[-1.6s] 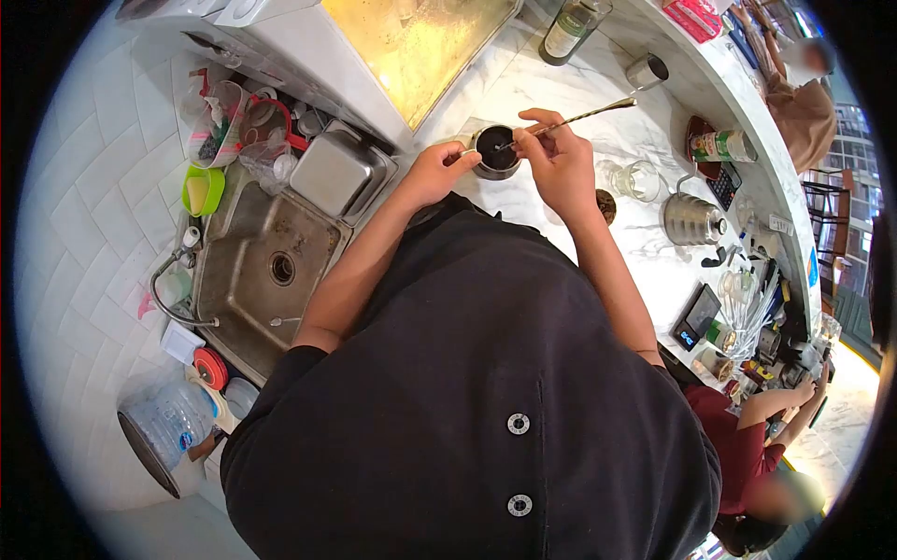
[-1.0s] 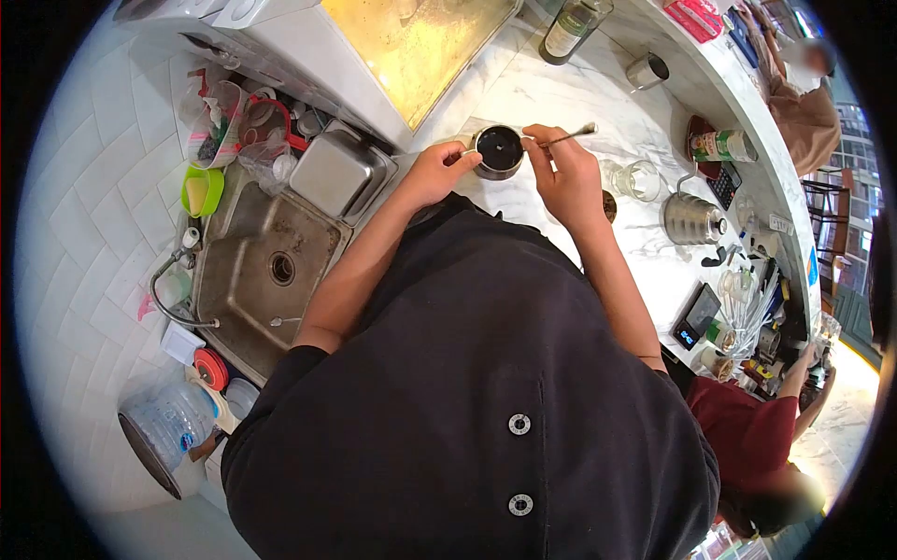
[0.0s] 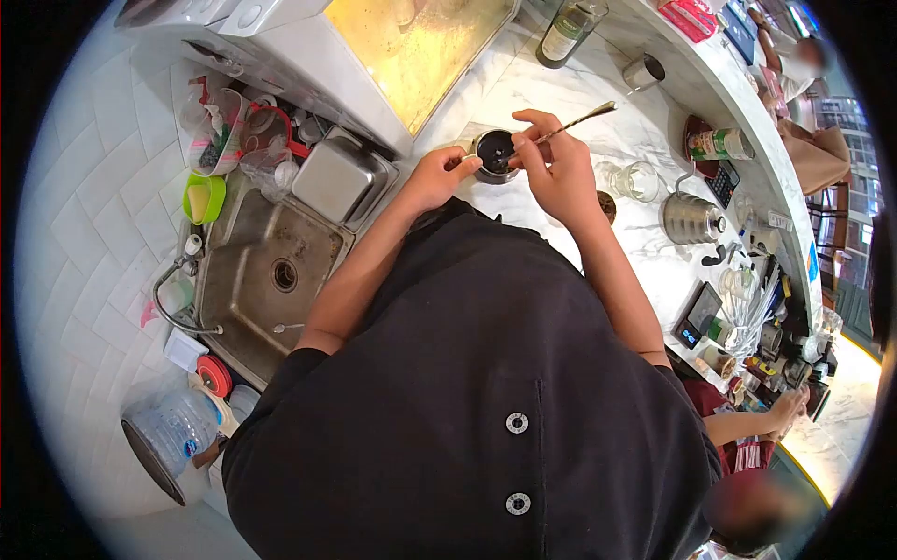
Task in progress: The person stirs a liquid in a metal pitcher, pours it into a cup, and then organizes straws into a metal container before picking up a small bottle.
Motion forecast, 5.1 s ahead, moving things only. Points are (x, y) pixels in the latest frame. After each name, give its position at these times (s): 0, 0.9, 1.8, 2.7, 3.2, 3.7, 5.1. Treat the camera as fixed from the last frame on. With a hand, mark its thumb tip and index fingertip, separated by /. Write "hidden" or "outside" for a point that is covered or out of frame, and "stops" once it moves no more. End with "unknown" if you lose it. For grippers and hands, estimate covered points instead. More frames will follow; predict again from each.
long metal bar spoon: (555, 132) (561, 131) (564, 131) (572, 145) (572, 133) (555, 128) (550, 138)
right hand: (516, 141)/(515, 121) (536, 129)/(530, 120) (545, 128)/(539, 119) (549, 144)/(548, 131) (551, 130)/(550, 107) (526, 134)/(527, 109) (521, 143)/(518, 124)

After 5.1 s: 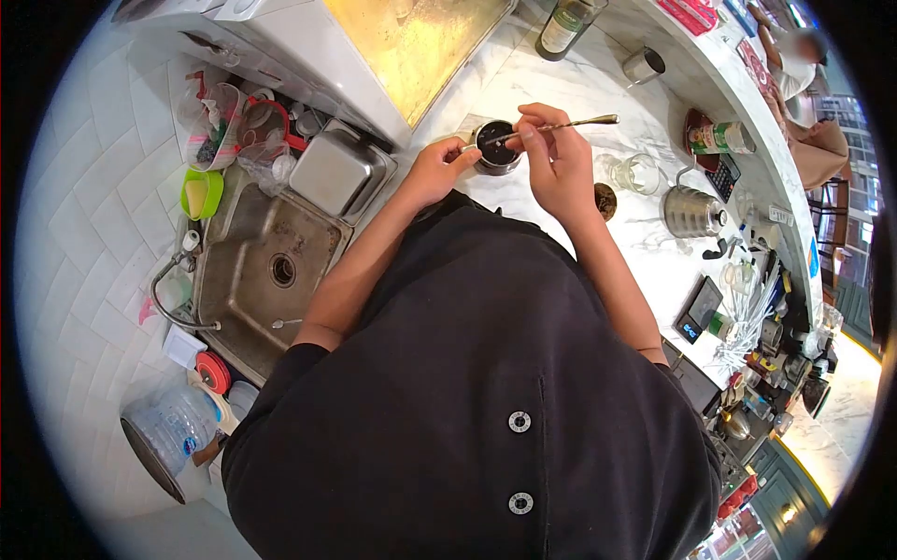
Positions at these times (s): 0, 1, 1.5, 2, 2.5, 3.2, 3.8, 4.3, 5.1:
long metal bar spoon: (551, 127) (568, 132) (543, 136) (571, 135) (554, 117) (551, 114) (573, 128) (572, 134) (566, 131)
right hand: (521, 132)/(518, 113) (551, 126)/(542, 119) (514, 144)/(509, 136) (554, 132)/(550, 122) (528, 119)/(522, 110) (522, 127)/(520, 114) (559, 126)/(562, 115) (555, 131)/(556, 121) (553, 128)/(554, 120)

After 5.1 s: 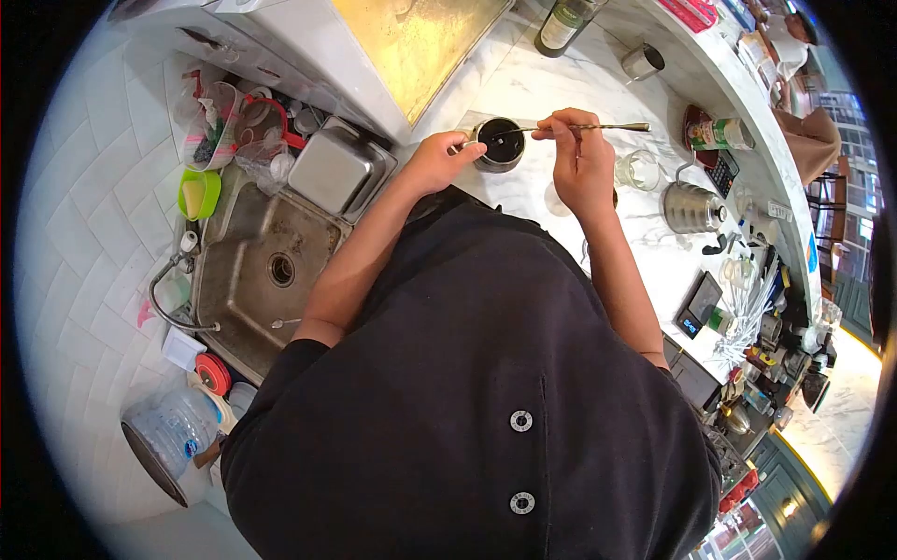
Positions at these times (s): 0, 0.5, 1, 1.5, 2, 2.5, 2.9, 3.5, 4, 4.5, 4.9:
long metal bar spoon: (569, 127) (569, 132) (573, 140) (577, 146) (581, 154) (577, 149) (589, 152) (593, 154) (638, 179) (688, 226) (673, 220)
left hand: (484, 148)/(465, 160) (483, 149)/(468, 159) (484, 149)/(466, 159) (484, 149)/(469, 160) (482, 149)/(473, 157) (482, 148)/(476, 153) (489, 148)/(482, 152) (494, 147)/(487, 152) (503, 148)/(496, 154) (487, 171)/(461, 143) (543, 223)/(530, 199)
right hand: (555, 125)/(557, 116) (550, 128)/(550, 120) (553, 135)/(553, 127) (562, 142)/(561, 135) (560, 147)/(558, 141) (557, 142)/(556, 135) (570, 146)/(570, 137) (573, 144)/(572, 135) (637, 176)/(645, 166) (708, 232)/(711, 223) (685, 221)/(686, 211)

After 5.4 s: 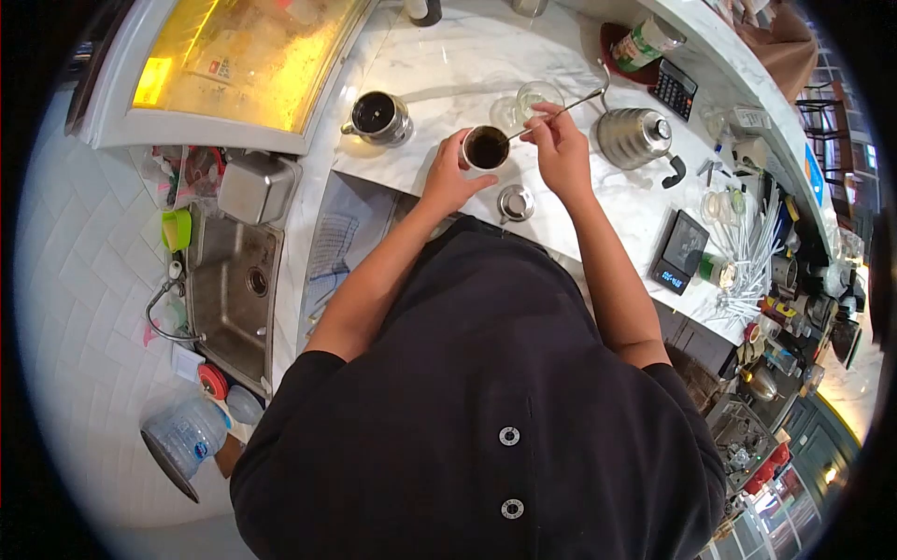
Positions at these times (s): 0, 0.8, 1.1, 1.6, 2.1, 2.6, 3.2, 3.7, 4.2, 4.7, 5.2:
long metal bar spoon: (549, 116) (524, 72) (557, 93) (559, 88) (560, 89) (560, 89) (549, 93) stops
paper cup of coffee grounds: (485, 148) (478, 116) (497, 124) (501, 125) stops
round metal filter lid: (516, 203) (516, 203) (516, 203) (516, 203) (516, 203) (516, 203) (516, 203) (504, 206) (503, 205) (504, 206) (415, 123)
left hand: (495, 180)/(470, 131) (496, 139)/(469, 105) (509, 146)/(488, 109) (511, 152)/(486, 111) (514, 153)/(489, 111) (509, 160)/(479, 114) (477, 200)/(456, 165) (461, 213)/(451, 186) (428, 223)/(423, 205) (416, 223)/(412, 206) (354, 193)/(338, 170)
right hand: (534, 123)/(533, 111) (507, 87)/(505, 78) (542, 98)/(541, 93) (547, 92)/(546, 85) (549, 94)/(552, 85) (554, 99)/(559, 86) (551, 182)/(557, 165) (503, 232)/(509, 205) (499, 226)/(507, 236) (496, 227)/(489, 228) (428, 146)/(423, 155)

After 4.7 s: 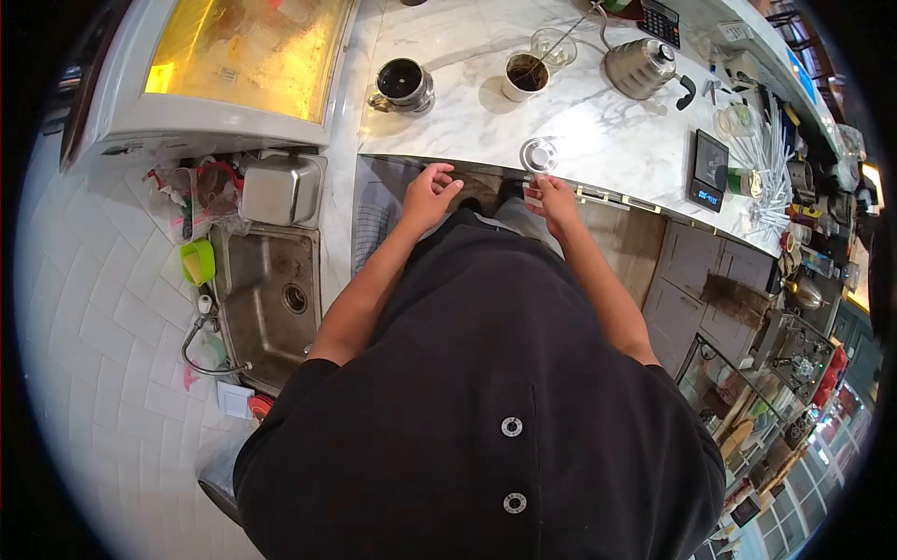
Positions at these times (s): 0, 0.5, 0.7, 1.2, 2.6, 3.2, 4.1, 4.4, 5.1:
round metal filter lid: (538, 155) (444, 80) (413, 71) (400, 79) stops
left hand: (461, 184)/(451, 170) (393, 164)/(370, 145) (384, 133)/(360, 112) (380, 119)/(368, 101) (625, 216)/(622, 201) (689, 209)/(688, 197) (729, 195)/(726, 183) (730, 187)/(727, 175) (788, 222)/(792, 215)
right hand: (537, 175)/(530, 180) (466, 95)/(461, 107) (431, 82)/(431, 95) (411, 89)/(423, 105) (688, 240)/(672, 240) (731, 236)/(726, 236) (750, 198)/(767, 173) (747, 203)/(765, 176) (782, 226)/(780, 232)

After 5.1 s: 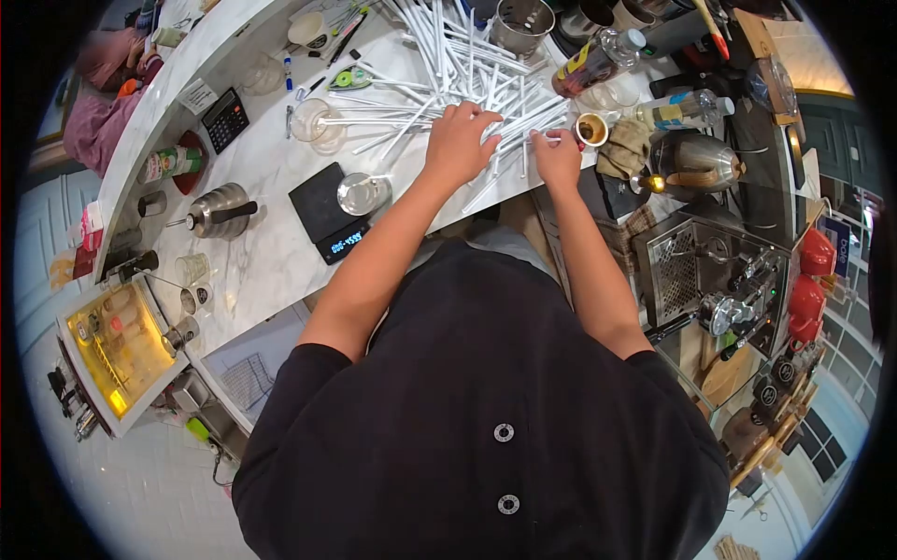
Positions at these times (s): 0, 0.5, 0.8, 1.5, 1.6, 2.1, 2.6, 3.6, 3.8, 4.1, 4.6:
perforated metal container: (521, 22) (520, 23) (509, 16) (416, 218) (427, 213) (424, 200) (424, 203) stops
white wrapped straw: hidden hidden hidden hidden hidden hidden hidden (565, 90) (567, 90) (573, 86) (443, 174)
white wrapped straw: hidden hidden hidden hidden hidden hidden hidden hidden (504, 120) (401, 175) (377, 224)
left hand: (498, 139)/(499, 121) (517, 49)/(512, 30) (503, 43)/(498, 33) (426, 256)/(419, 251) (428, 250)/(422, 245) (429, 239)/(422, 231) (422, 231)/(408, 217) (489, 143)/(479, 139) (484, 134)/(471, 128) (388, 196)/(376, 192) (378, 231)/(358, 211)
right hand: (532, 133)/(549, 136) (540, 123)/(548, 127) (544, 119)/(547, 119) (500, 146)/(504, 136) (493, 157)/(499, 147) (497, 173)/(496, 160) (489, 166)/(485, 156) (560, 91)/(562, 83) (564, 84)/(566, 78) (572, 77)/(574, 68) (442, 173)/(448, 155)

